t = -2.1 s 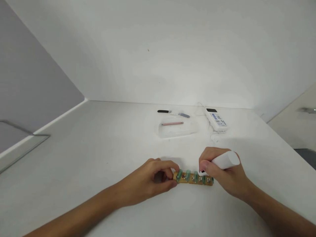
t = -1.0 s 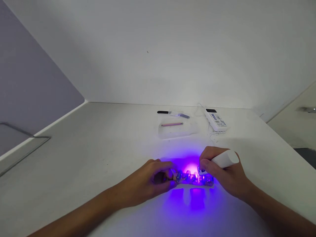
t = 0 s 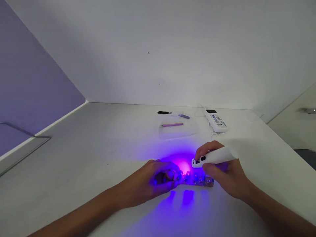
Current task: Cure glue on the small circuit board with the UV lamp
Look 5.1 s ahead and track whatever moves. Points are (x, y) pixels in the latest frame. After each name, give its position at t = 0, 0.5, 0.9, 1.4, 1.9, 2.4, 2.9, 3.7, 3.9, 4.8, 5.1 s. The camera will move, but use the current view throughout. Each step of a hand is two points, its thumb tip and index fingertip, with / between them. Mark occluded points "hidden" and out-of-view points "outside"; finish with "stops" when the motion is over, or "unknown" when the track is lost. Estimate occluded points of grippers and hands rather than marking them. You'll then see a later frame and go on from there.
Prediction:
white handheld UV lamp: (214, 157) (212, 158) (210, 159) (210, 160) (211, 161) stops
right hand: (203, 166)/(200, 162) (198, 167)/(202, 157) (195, 168)/(199, 159) (194, 169)/(202, 161) (195, 171)/(202, 165) (194, 173)/(198, 168) stops

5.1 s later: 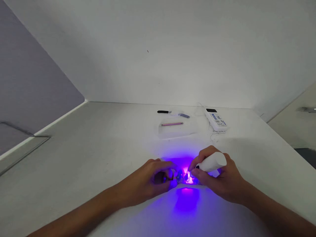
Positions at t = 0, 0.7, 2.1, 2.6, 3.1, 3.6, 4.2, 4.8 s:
left hand: (176, 181)/(171, 185) (177, 182)/(174, 185) (177, 183)/(179, 183) stops
right hand: (193, 172)/(197, 168) (193, 175)/(194, 172) stops

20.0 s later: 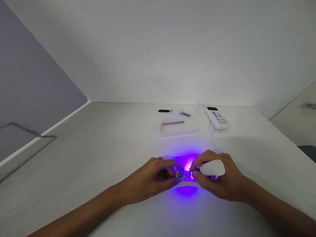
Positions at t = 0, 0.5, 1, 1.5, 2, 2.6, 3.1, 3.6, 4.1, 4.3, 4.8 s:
white handheld UV lamp: (211, 168) (211, 168) (211, 168) (212, 167) (212, 165) stops
right hand: (195, 173)/(194, 174) (195, 173)/(194, 177) (194, 173)/(193, 174) (195, 173)/(195, 174) (196, 173)/(196, 172) (196, 169)/(199, 169) stops

